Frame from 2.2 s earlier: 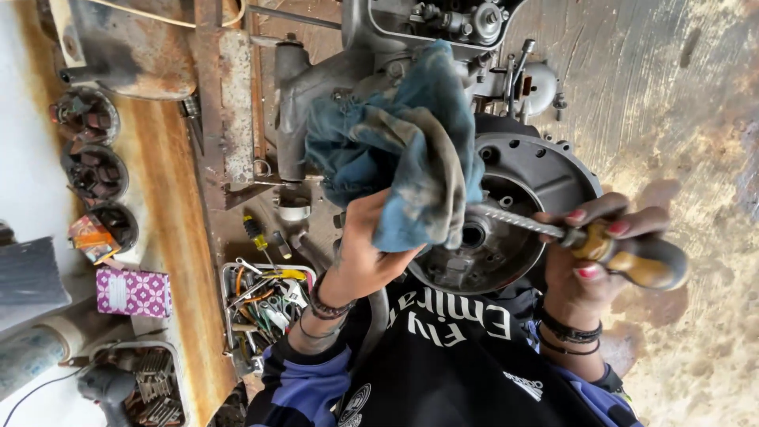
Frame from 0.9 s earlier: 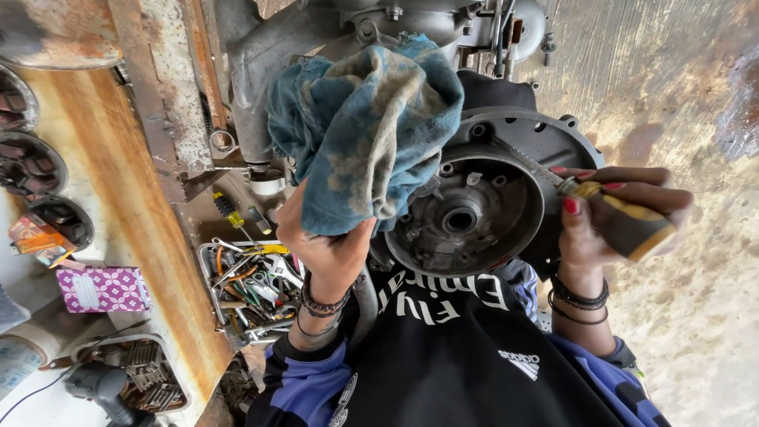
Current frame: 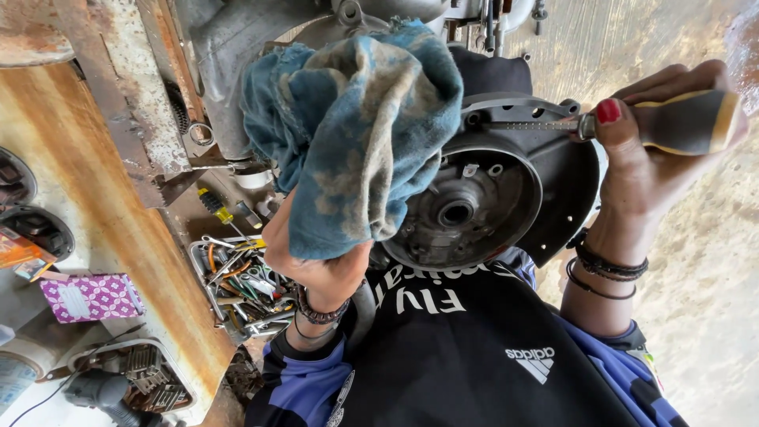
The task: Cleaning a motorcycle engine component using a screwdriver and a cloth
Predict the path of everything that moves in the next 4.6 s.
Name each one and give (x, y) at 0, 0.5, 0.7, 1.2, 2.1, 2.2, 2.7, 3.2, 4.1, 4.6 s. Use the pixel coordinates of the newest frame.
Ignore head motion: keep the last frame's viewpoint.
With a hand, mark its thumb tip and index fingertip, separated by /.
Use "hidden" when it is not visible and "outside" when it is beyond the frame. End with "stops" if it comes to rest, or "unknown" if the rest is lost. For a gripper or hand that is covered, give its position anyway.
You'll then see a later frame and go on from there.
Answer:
stained blue cloth: (352, 133) (353, 135) (350, 136) (350, 145) (337, 152) (330, 150) (329, 163) (337, 168) (352, 139) (352, 139)
screwdriver with black and yellow handle: (602, 125) (598, 130) (597, 126) (592, 131) (563, 182) (566, 170) (590, 101) (590, 95) (617, 139) (604, 128)
left hand: (353, 213)/(324, 245) (354, 218)/(332, 237) (350, 219)/(333, 231) (348, 228)/(315, 219) (368, 191)/(333, 179) (354, 194)/(323, 184) (322, 204)/(294, 198) (313, 203)/(283, 201) (356, 210)/(303, 216) (352, 222)/(304, 219)
right hand: (606, 94)/(691, 95) (607, 110)/(651, 102) (604, 112)/(656, 97) (595, 122)/(672, 105) (605, 185)/(659, 190) (630, 180)/(650, 159) (582, 120)/(626, 69) (581, 99)/(626, 55) (644, 121)/(649, 122) (593, 115)/(655, 109)

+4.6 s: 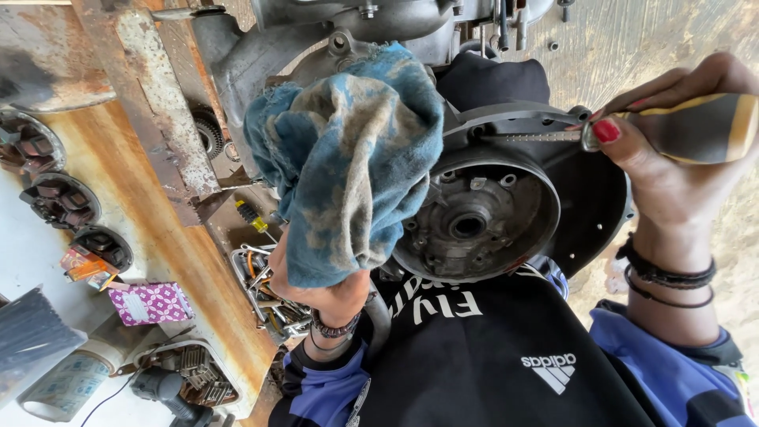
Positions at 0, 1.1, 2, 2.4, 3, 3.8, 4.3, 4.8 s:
stained blue cloth: (346, 161) (348, 160) (347, 162) (362, 154) (353, 156) (343, 156) (347, 158) (356, 167)
screwdriver with black and yellow handle: (610, 133) (613, 154) (590, 163) (614, 218) (609, 218) (601, 144) (580, 206) (537, 156)
left hand: (352, 241)/(302, 243) (354, 238)/(327, 230) (363, 251)/(335, 235) (398, 232)/(363, 257) (364, 216)/(339, 270) (356, 222)/(344, 258) (355, 228)/(334, 262) (362, 236)/(346, 265)
right hand: (596, 120)/(667, 109) (615, 134)/(683, 135) (615, 151)/(696, 138) (652, 218)/(739, 158) (601, 209)/(713, 216) (583, 129)/(656, 115) (563, 234)/(566, 207) (510, 177)/(540, 159)

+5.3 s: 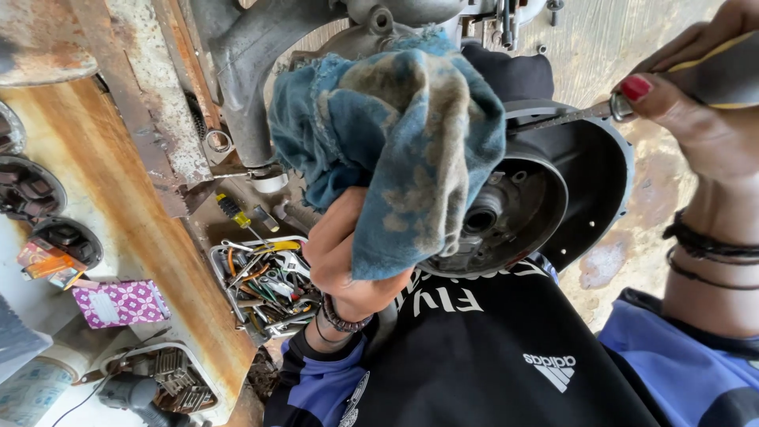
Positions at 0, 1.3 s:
screwdriver with black and yellow handle: (631, 102) (627, 142)
right hand: (622, 79)/(688, 58) (628, 124)/(691, 122)

